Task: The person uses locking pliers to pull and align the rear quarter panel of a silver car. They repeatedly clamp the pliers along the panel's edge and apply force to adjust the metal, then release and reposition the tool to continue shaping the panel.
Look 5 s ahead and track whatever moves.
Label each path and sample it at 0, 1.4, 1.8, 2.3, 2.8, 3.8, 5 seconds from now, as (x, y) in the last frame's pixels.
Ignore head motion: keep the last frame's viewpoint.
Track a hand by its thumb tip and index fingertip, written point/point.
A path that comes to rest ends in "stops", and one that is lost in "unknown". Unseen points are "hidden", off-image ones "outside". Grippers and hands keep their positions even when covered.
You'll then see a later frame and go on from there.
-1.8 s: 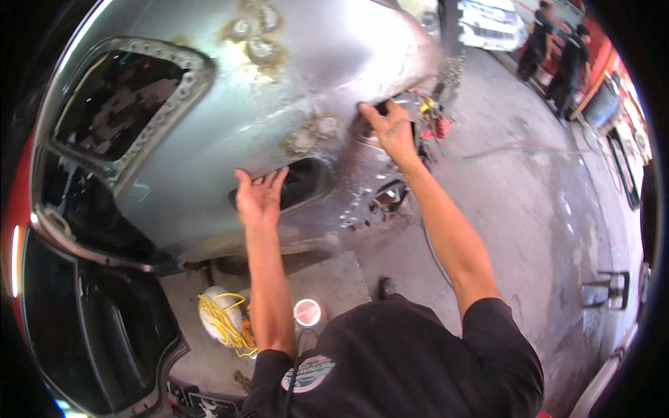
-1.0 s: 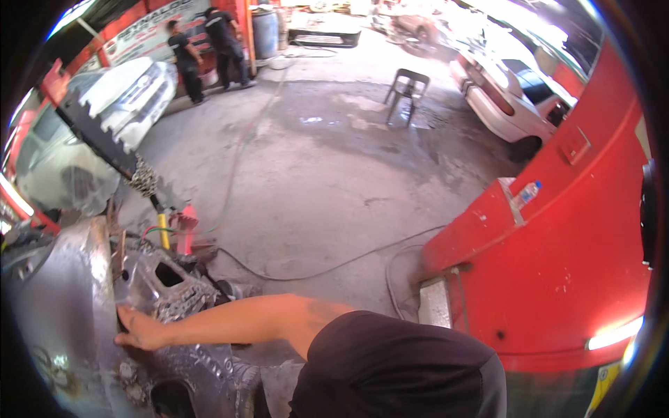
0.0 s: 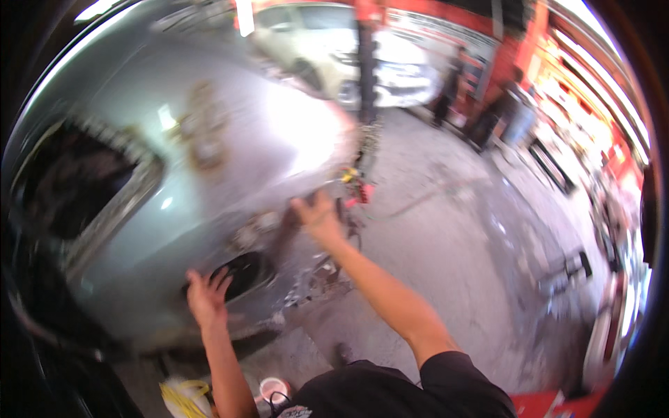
silver rear quarter panel: (209, 204) (206, 210) (206, 210) (186, 233) (157, 252) (157, 245) (160, 252)
left hand: (188, 271)/(204, 265) (195, 257)/(219, 247) (192, 259)/(215, 246) (195, 258)/(224, 243) (197, 261)/(228, 245) (198, 262)/(230, 244) (221, 246)/(249, 247)
right hand: (293, 200)/(308, 190) (331, 167)/(335, 173) (330, 172)/(336, 178) (105, 226)/(91, 214) (95, 226)/(81, 217) (86, 224)/(90, 214) (86, 218)/(88, 209)

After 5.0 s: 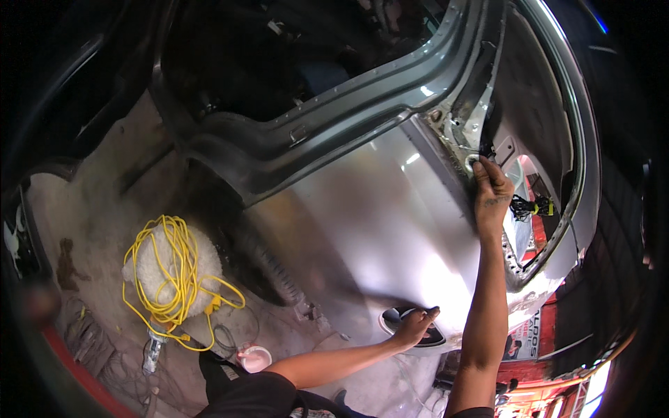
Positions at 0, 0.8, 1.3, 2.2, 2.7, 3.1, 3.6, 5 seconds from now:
silver rear quarter panel: (429, 256) (424, 256) (410, 247) (429, 247) (446, 261) (450, 268) (419, 262) (419, 263)
left hand: (437, 309)/(433, 323) (345, 203)/(346, 184) (345, 171)/(339, 152) (340, 169)/(334, 154) (329, 172)/(319, 151) (309, 225)/(273, 196) (296, 253)/(276, 249) (317, 302)/(299, 287)
right hand: (476, 163)/(476, 158) (483, 167)/(486, 162) (488, 170)/(491, 164) (480, 172)/(483, 168) (472, 166)/(473, 163) (468, 162)/(468, 155) (463, 154)/(461, 142) (492, 185)/(492, 188)

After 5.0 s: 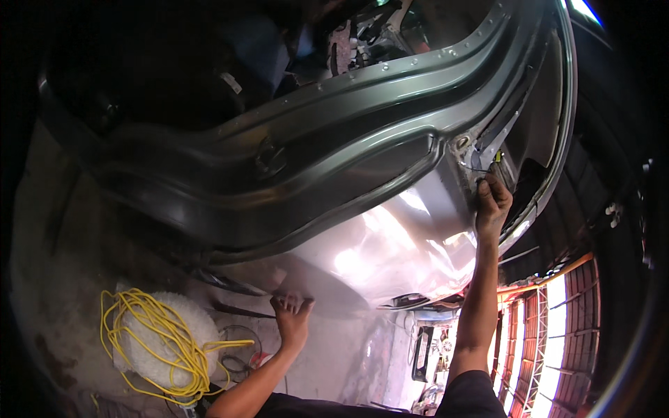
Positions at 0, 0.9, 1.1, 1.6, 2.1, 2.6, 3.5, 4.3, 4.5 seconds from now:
silver rear quarter panel: (413, 256) (404, 256) (395, 258) (394, 263) (397, 260) (398, 258) (410, 251) (427, 249) (423, 244)
left hand: (312, 302)/(286, 290) (320, 299)/(293, 290) (323, 300)/(294, 291) (322, 299)/(295, 294) (322, 294)/(295, 288) (325, 298)/(296, 290) (310, 297)/(287, 286) (282, 279)/(258, 269) (284, 278)/(263, 270)
right hand: (481, 181)/(478, 180) (495, 179)/(490, 178) (499, 180)/(493, 178) (501, 178)/(495, 170) (504, 179)/(496, 170) (501, 176)/(496, 170) (482, 177)/(476, 173) (454, 157)/(454, 147) (453, 159)/(454, 148)

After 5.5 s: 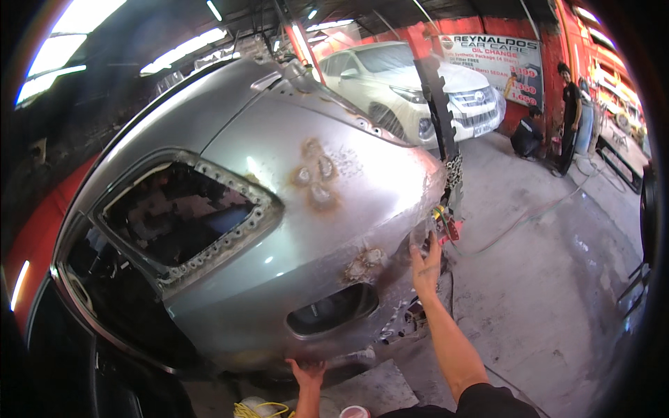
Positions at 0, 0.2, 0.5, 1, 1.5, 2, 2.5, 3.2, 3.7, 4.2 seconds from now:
silver rear quarter panel: (303, 249) (302, 247) (296, 249) (294, 250) (292, 246) (285, 251) (286, 249) (307, 250) (308, 244) (313, 239)
right hand: (413, 246)/(424, 232) (403, 243)/(409, 234) (397, 239)/(402, 224) (399, 233)/(406, 225) (397, 232)/(402, 225) (397, 227)/(404, 234) (397, 225)/(399, 226) (404, 224)/(409, 225) (410, 219)/(412, 219) (389, 205)/(391, 189)

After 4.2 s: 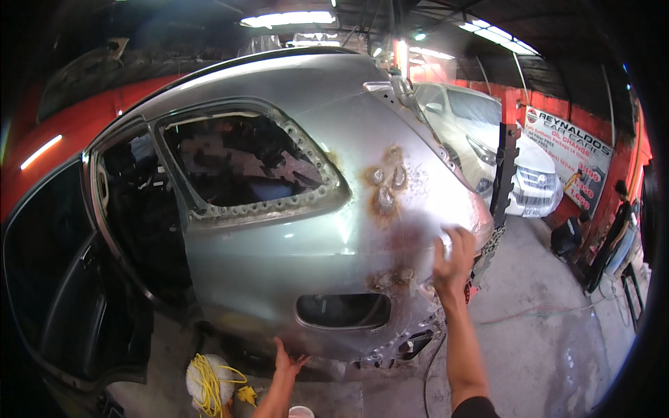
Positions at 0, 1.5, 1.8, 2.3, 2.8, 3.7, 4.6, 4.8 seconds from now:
silver rear quarter panel: (345, 242) (346, 241) (347, 244) (347, 242) (330, 252) (283, 262) (283, 257) (287, 254)
left hand: (274, 338)/(290, 341) (277, 341)/(287, 345) (279, 341)/(289, 347) (286, 342)/(292, 344) (303, 346)/(301, 351) (259, 335)/(260, 337) (241, 332)/(242, 334) (234, 330)/(237, 333)
right hand: (437, 241)/(445, 228) (334, 167)/(334, 127) (336, 169)/(335, 129) (329, 151)/(337, 120) (340, 138)/(332, 113) (350, 126)/(349, 97) (349, 128)/(342, 102) (346, 131)/(340, 105)

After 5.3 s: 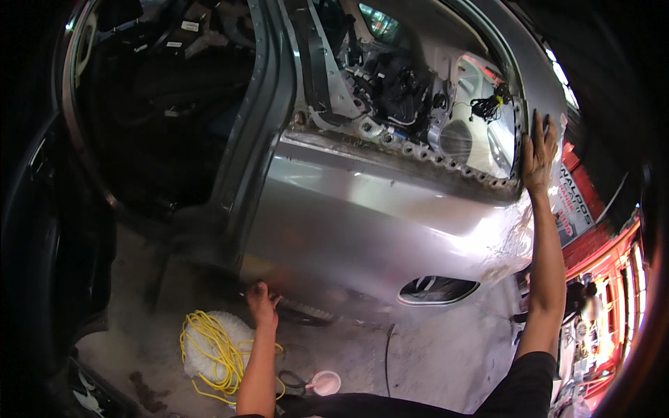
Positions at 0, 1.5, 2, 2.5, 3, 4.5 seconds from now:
silver rear quarter panel: (444, 225) (477, 234) (482, 236) (488, 235) (482, 237) (473, 241)
left hand: (262, 282)/(258, 280) (391, 165)/(387, 141) (411, 135)/(382, 136) (480, 219)/(492, 175) (483, 212)/(495, 174) (477, 174)/(475, 133)
right hand: (528, 137)/(537, 113) (514, 132)/(527, 110) (512, 130)/(526, 107) (506, 128)/(521, 105) (511, 174)/(523, 155) (457, 302)/(456, 294)

